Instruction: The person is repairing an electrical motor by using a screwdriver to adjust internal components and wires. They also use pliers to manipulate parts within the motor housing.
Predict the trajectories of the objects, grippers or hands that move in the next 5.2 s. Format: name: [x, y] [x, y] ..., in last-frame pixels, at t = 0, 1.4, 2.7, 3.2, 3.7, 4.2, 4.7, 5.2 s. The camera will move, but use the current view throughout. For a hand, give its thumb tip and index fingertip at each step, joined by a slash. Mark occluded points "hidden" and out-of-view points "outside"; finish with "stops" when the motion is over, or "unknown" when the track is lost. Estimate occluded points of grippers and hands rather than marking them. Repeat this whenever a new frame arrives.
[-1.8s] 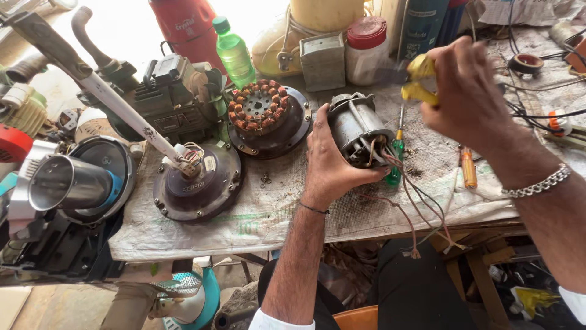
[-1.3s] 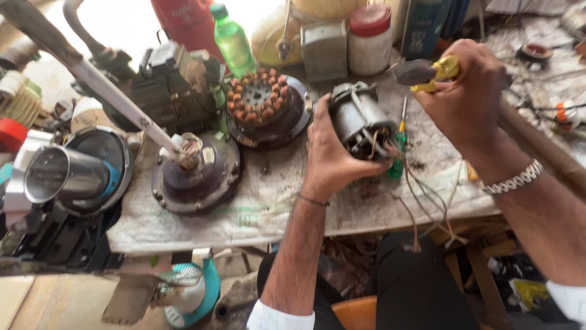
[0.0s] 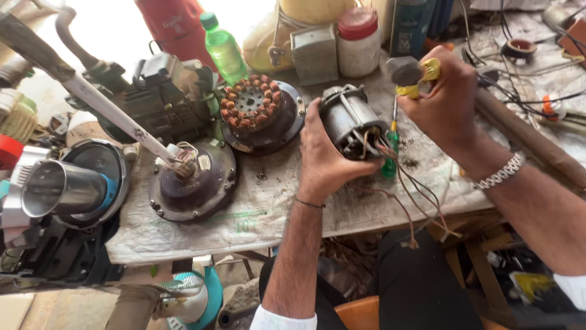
pliers with red and yellow handles: [421, 76] [389, 102] [433, 123] stops
green-handled screwdriver: [393, 136] [393, 136] [397, 139] [438, 109] [413, 183] [401, 175] [406, 173] [409, 168]
left hand: [380, 165]/[317, 98] [380, 165]/[314, 99] [389, 171]/[347, 97] [377, 169]/[366, 119] [388, 170]/[364, 121] [388, 172]/[359, 111] [387, 169]/[374, 113] [391, 159]/[377, 114]
right hand: [401, 89]/[413, 83] [400, 85]/[409, 84] [399, 155]/[401, 131] [434, 128]/[440, 107] [420, 205]/[422, 178] [408, 200]/[408, 174] [407, 189]/[407, 161] [410, 180]/[403, 158]

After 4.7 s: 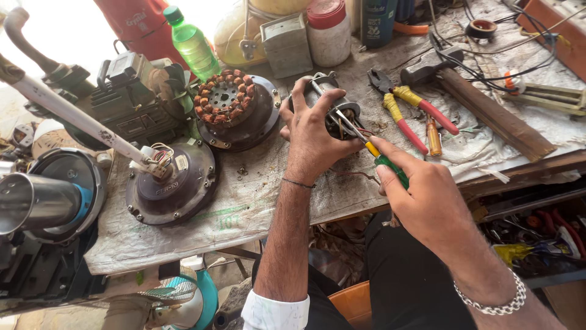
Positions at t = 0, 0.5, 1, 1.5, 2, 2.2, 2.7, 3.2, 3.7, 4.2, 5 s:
left hand: [360, 151]/[341, 97] [363, 141]/[345, 98] [362, 142]/[348, 100] [361, 139]/[346, 99] [357, 140]/[343, 101] [360, 140]/[344, 100] [363, 138]/[347, 100] [359, 134]/[351, 100] [361, 136]/[349, 100] [358, 139]/[345, 100] [364, 138]/[342, 100]
right hand: [378, 168]/[377, 140] [381, 158]/[373, 138] [381, 160]/[374, 138] [382, 162]/[371, 143] [384, 163]/[369, 144] [385, 162]/[372, 146] [390, 149]/[376, 138] [371, 178]/[358, 159] [386, 162]/[381, 141] [380, 162]/[384, 140] [378, 168]/[384, 148]

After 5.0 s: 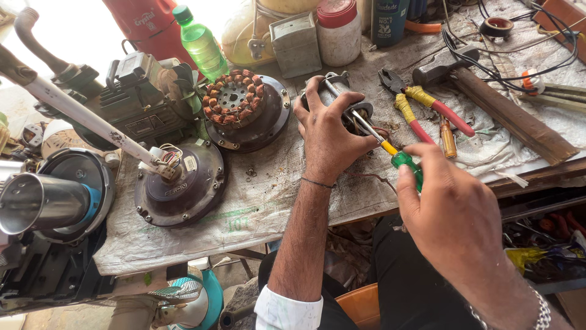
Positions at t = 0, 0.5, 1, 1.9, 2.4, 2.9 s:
left hand: [383, 140]/[361, 100] [376, 147]/[360, 95] [359, 129]/[362, 97] [349, 128]/[362, 98] stops

